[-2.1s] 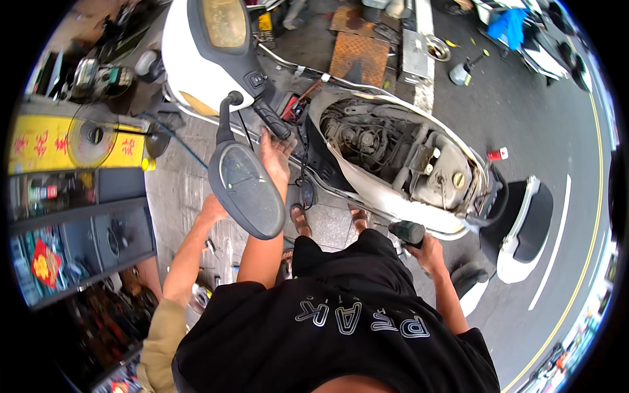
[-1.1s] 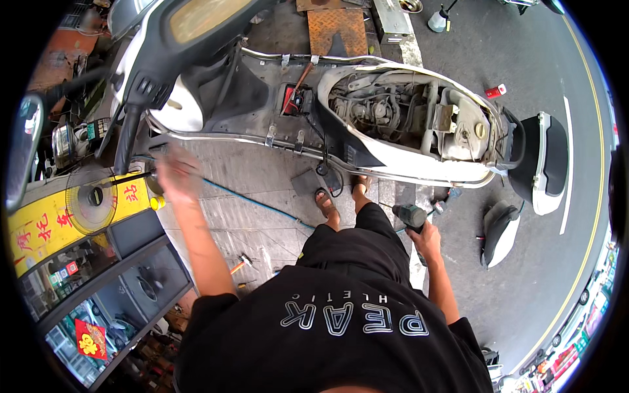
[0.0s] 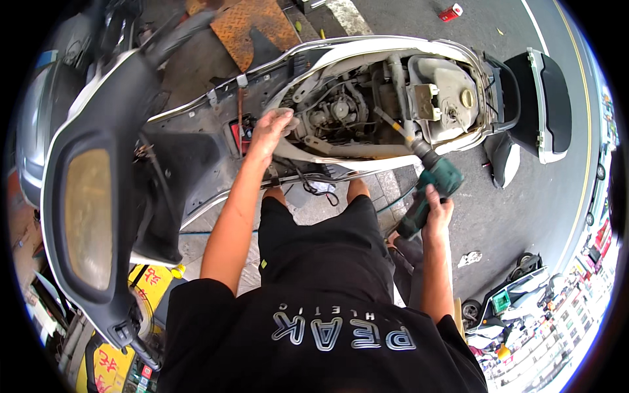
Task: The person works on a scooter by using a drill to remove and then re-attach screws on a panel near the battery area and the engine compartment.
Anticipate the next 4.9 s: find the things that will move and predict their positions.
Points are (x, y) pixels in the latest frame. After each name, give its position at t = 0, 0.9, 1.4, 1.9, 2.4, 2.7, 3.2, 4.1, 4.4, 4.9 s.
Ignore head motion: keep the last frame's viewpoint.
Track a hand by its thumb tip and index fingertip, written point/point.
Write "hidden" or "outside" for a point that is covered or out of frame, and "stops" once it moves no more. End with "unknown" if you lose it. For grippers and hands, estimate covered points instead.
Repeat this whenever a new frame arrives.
teal cordless drill: (438, 179) (482, 123) (474, 134) stops
left hand: (290, 113)/(292, 113) (338, 103)/(328, 86) (339, 100)/(335, 82) (342, 109)/(334, 98) (341, 96)/(336, 95) stops
right hand: (430, 185)/(429, 180) (482, 131)/(485, 132) (416, 122)/(419, 115) (355, 102)/(360, 109) (351, 94)/(360, 104) (345, 98)/(352, 106) (346, 96)/(355, 106) (348, 96)/(353, 102) (345, 97)/(357, 105) (350, 99)/(362, 104)

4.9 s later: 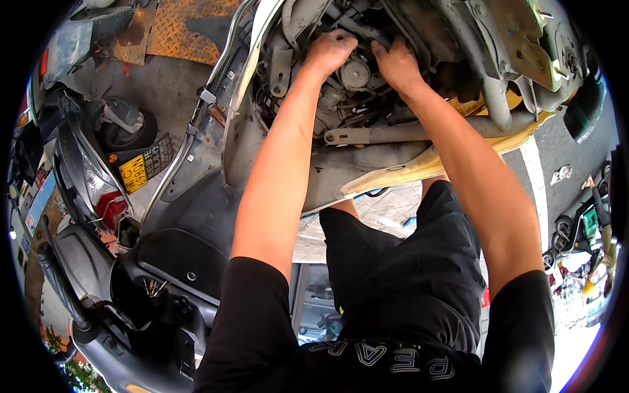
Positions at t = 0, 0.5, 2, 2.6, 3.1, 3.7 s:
left hand: (354, 41)/(350, 40) (354, 41)/(352, 41) (362, 51)/(332, 37) (362, 75)/(332, 49) (361, 73)/(330, 47) (358, 75)/(342, 50)
right hand: (370, 41)/(392, 37) (365, 33)/(388, 29) (354, 31)/(391, 21) (351, 36)/(376, 24) (354, 34)/(381, 22) (346, 35)/(379, 20)

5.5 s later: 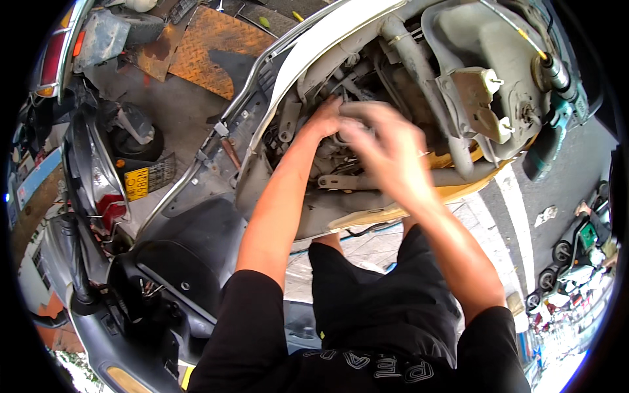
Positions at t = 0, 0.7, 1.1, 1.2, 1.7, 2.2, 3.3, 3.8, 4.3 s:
teal cordless drill: (557, 120) (565, 111) (560, 231) (490, 225) (426, 163) (426, 161) (417, 160) (419, 158) (437, 172)
left hand: (352, 120)/(345, 99) (365, 127)/(345, 94) (366, 125)/(346, 94) (361, 125)/(345, 95) (364, 128)/(343, 96) (374, 129)/(353, 97) (376, 129)/(357, 98) (375, 129)/(355, 98) (373, 124)/(351, 97)
right hand: (360, 134)/(364, 113) (559, 128)/(558, 118) (528, 245)/(538, 202) (467, 244)/(475, 218) (409, 186)/(420, 171) (412, 181)/(420, 174) (404, 182)/(410, 172) (405, 179)/(406, 171) (423, 195)/(430, 180)

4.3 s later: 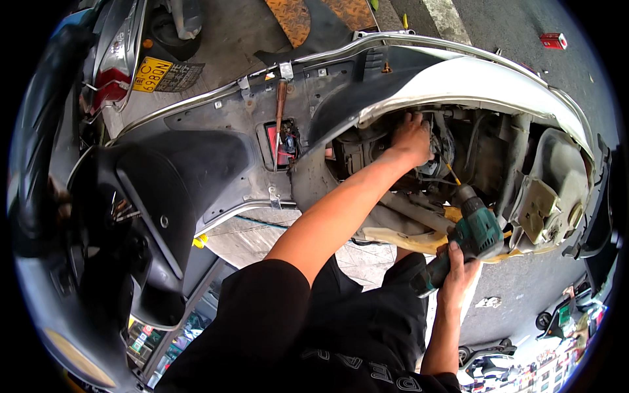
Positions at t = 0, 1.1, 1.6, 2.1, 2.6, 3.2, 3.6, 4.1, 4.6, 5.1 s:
teal cordless drill: (476, 232) (390, 313) (359, 254) (345, 221) (331, 203) (325, 213) stops
jumper clamp on red-terminal cable: hidden (294, 171) (294, 171) (294, 171) (294, 171) (298, 164) (325, 195) (469, 268) (363, 265) (376, 240)
left hand: (431, 159)/(424, 124) (308, 312)/(310, 305) (314, 251)/(315, 246) (288, 218)/(291, 209) (278, 191)/(280, 175) (296, 157)/(305, 150) (332, 193)/(350, 178) (328, 213)/(342, 203) (349, 249)/(368, 236) (368, 245)/(375, 233)
right hand: (455, 243)/(461, 233) (370, 325)/(376, 301) (359, 268)/(367, 253) (347, 232)/(351, 219) (333, 213)/(338, 203) (363, 244)/(368, 235) (370, 222)/(383, 211) (446, 306)/(454, 298) (380, 270)/(385, 264) (366, 258)/(382, 245)

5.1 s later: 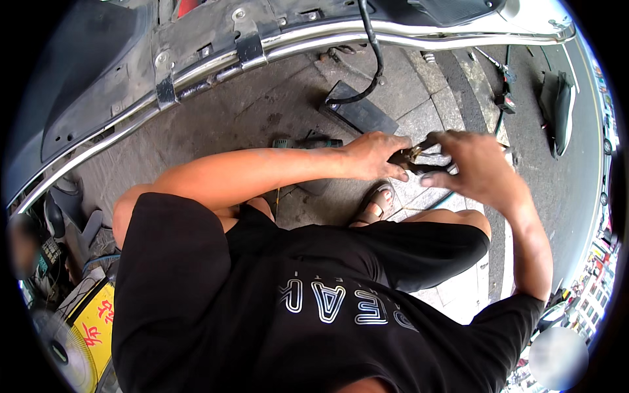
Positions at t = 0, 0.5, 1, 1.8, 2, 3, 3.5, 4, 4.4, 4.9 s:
black booster battery: (361, 111) (361, 111) (361, 111) (353, 116) (358, 118) (363, 119) (361, 115) (349, 96) (363, 109) (366, 115)
jumper clamp on red-terminal cable: (415, 159) (396, 162) (401, 146) (395, 146) stops
jumper clamp on blue-terminal cable: outside outside outside outside outside outside (369, 95) (341, 110) (335, 115) (322, 118)
left hand: (404, 178)/(403, 152) (387, 179)/(388, 153) (332, 163)/(328, 149) (319, 120)/(318, 110) (326, 119)/(325, 109) (341, 122)/(351, 84) (336, 121)/(340, 83) (335, 120)/(341, 89) (340, 102)/(347, 88) (337, 124)/(340, 92)
right hand: (426, 182)/(439, 139) (408, 182)/(421, 133) (413, 163)/(424, 139) (350, 70)/(351, 18) outside outside (363, 97)/(383, 74) (325, 125)/(327, 105) (310, 134)/(305, 116) (491, 149)/(491, 144)

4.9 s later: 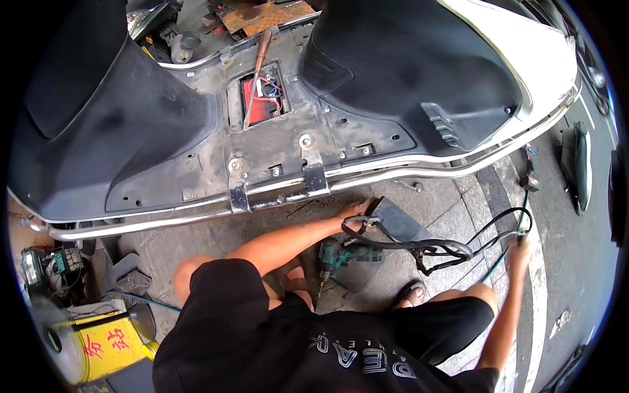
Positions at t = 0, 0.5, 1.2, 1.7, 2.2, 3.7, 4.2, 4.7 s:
teal cordless drill: (338, 254) (338, 254) (338, 254) (338, 254) (338, 254) (383, 145) (280, 8) (244, 18)
black booster battery: (399, 223) (387, 219) (466, 266) (474, 272) stops
jumper clamp on blue-terminal cable: (360, 223) (337, 213) hidden hidden hidden hidden hidden hidden
wooden-handled screwdriver: (257, 74) (257, 74) (257, 74) (237, 82) (210, 80) hidden hidden hidden
left hand: (373, 229)/(376, 198) (359, 218)/(367, 216) (435, 274)/(445, 256) (253, 80)/(239, 74) (208, 118)/(207, 113) (268, 89)/(269, 79) (299, 67)/(303, 63) (297, 67)/(301, 62)
right hand: (509, 236)/(510, 230) (400, 251)/(417, 227) (452, 283)/(461, 271) (440, 302)/(442, 294) (451, 244)/(447, 226) (429, 168)/(432, 152) (337, 25)/(356, 21) (303, 16)/(336, 15)

